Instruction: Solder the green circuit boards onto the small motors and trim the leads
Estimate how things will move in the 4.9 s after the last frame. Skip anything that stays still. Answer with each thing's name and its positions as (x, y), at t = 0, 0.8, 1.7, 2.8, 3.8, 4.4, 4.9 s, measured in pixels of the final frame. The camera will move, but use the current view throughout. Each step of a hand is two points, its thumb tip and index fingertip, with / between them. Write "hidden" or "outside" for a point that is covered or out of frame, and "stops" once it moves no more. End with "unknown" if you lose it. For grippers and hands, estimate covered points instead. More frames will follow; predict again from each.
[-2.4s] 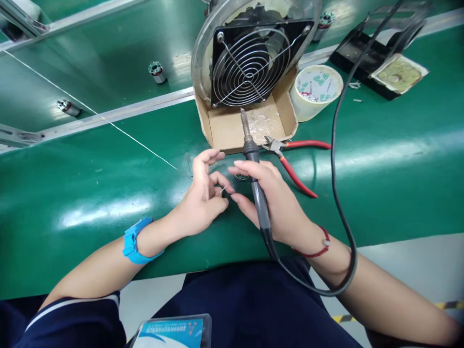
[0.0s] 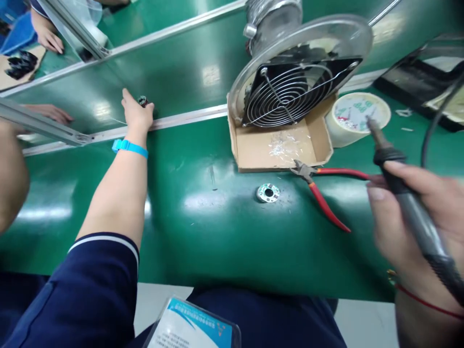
soldering iron: hidden (363, 198) (358, 192) hidden (378, 209) (397, 279) (364, 247)
red-handled cutters: (319, 182) (322, 198) (317, 187) (320, 180) stops
solder wire: (109, 120) (109, 120) (109, 120) (109, 120) (109, 120) (133, 149) (160, 134)
small motor with green board: (268, 193) (268, 193) (269, 196) hidden (147, 113) stops
small motor with green board: (143, 102) (222, 147) stops
small motor with green board: (383, 65) (383, 65) (383, 65) (383, 65) (237, 182) (333, 304) (300, 264)
left hand: (155, 101)/(138, 102) (257, 203)/(267, 179) (271, 206)/(269, 185) (193, 92)/(177, 67) (228, 188)/(231, 173) (324, 312)/(307, 256) (308, 292)/(284, 246)

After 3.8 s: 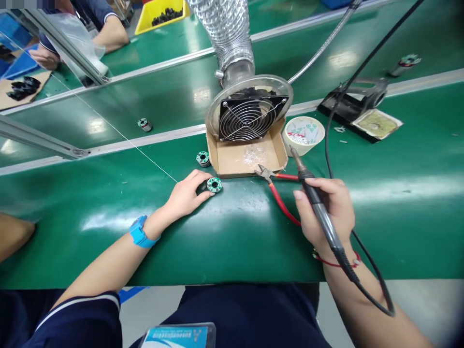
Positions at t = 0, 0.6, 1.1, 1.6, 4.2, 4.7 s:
soldering iron: (315, 201) (313, 244) (294, 225) (277, 201) (329, 181) (311, 188)
red-handled cutters: (278, 185) (278, 185) (278, 185) (278, 185) (278, 185) (286, 193)
solder wire: (123, 135) (159, 232) (173, 173) (176, 144) (171, 153) (171, 153)
small motor with green board: (212, 185) (265, 255) (257, 243) (249, 212) (247, 198) (246, 202)
left hand: (211, 193)/(214, 181) (275, 280)/(268, 242) (266, 268)/(252, 236) (251, 224)/(247, 209) (238, 206)/(245, 184) (251, 214)/(247, 197)
right hand: (293, 196)/(300, 182) (275, 246)/(281, 209) (259, 229)/(255, 197) (249, 210)/(255, 180) (308, 180)/(315, 155) (294, 207)/(292, 188)

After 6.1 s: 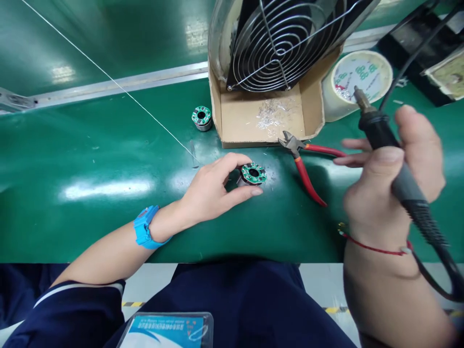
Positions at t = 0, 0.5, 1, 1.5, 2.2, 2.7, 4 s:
soldering iron: (393, 159) (339, 203) (326, 202) (354, 158) (355, 163) (396, 178) (314, 200)
small motor with green board: (252, 175) (246, 183) (244, 184) (168, 80) (86, 32) stops
small motor with green board: hidden hidden hidden (196, 15) (188, 40) (174, 152) (267, 212)
left hand: (259, 191)/(253, 168) (241, 189)/(258, 172) (242, 188)/(259, 172) (186, 100)/(183, 73) (193, 47)/(188, 28) (184, 166)/(184, 145) (271, 233)/(277, 200)
right hand: (371, 148)/(391, 111) (323, 195)/(315, 185) (310, 195)/(306, 188) (327, 158)/(352, 127) (326, 156)/(340, 136) (349, 168)/(387, 134) (276, 195)/(270, 165)

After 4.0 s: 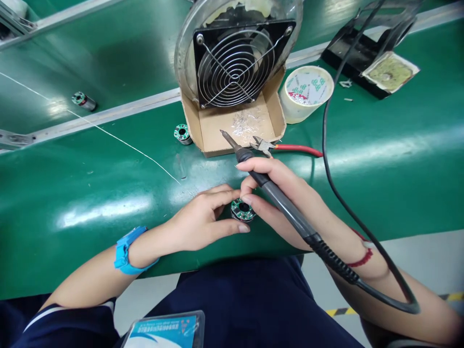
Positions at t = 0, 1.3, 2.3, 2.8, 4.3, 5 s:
soldering iron: (276, 193) (243, 183) (286, 187) (298, 199) (331, 169) (298, 189)
red-handled cutters: (279, 150) (279, 150) (279, 150) (279, 150) (279, 150) (268, 196)
solder wire: (102, 130) (102, 130) (93, 130) (112, 133) (52, 96) (52, 96)
small motor with green board: (242, 210) (230, 178) (230, 179) (230, 179) (226, 183) (219, 191)
left hand: (252, 228)/(256, 198) (219, 192)/(218, 166) (214, 183)/(215, 188) (213, 185)/(217, 189) (228, 192)/(236, 172) (239, 202)/(225, 185)
right hand: (248, 194)/(236, 169) (232, 187)/(222, 168) (262, 188)/(264, 160) (284, 195)/(274, 186) (304, 172)/(311, 140) (275, 203)/(275, 184)

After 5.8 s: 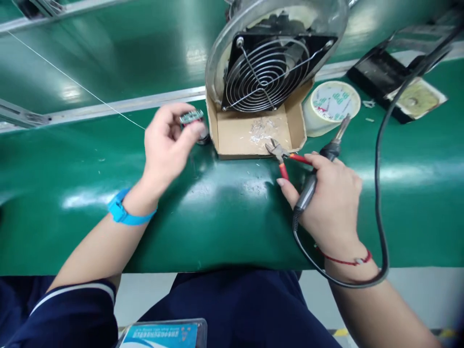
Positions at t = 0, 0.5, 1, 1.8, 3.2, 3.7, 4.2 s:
soldering iron: (318, 172) (349, 175) (371, 197) (310, 205) (321, 223) (315, 218) hidden
solder wire: (80, 85) (80, 85) (80, 85) (80, 85) (139, 117) (141, 137) (141, 137)
small motor with green board: (202, 136) (202, 136) (197, 157) (255, 215) (243, 189) stops
small motor with green board: (191, 120) (159, 81) outside stops
left hand: (204, 120)/(195, 112) (167, 88)/(156, 64) (202, 165)/(204, 149) (268, 237)/(265, 206) (220, 190)/(233, 185) (231, 196)/(246, 179) (237, 199)/(247, 175)
right hand: (279, 178)/(301, 155) (324, 164)/(337, 137) (324, 186)/(347, 165) (260, 201)/(258, 165) (295, 215)/(291, 203) (293, 209)/(289, 200) unknown

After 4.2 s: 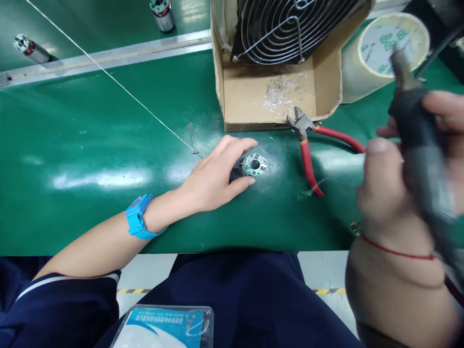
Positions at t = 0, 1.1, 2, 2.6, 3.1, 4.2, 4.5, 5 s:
soldering iron: hidden (337, 187) (385, 148) (368, 151) (377, 150) (401, 147) (402, 143) (431, 155)
red-handled cutters: (312, 137) (295, 191) (306, 140) stops
small motor with green board: (253, 165) (255, 178) outside outside stops
small motor with green board: (162, 14) (162, 14) (162, 14) (58, 16) (203, 91) stops
small motor with green board: hidden hidden hidden hidden hidden hidden outside (190, 142)
left hand: (244, 178)/(258, 150) (256, 190)/(252, 169) (171, 23)/(156, 8) (106, 53)/(96, 45) (135, 114)/(131, 89) (167, 17)/outside (167, 17)/outside (197, 155)/(199, 133)

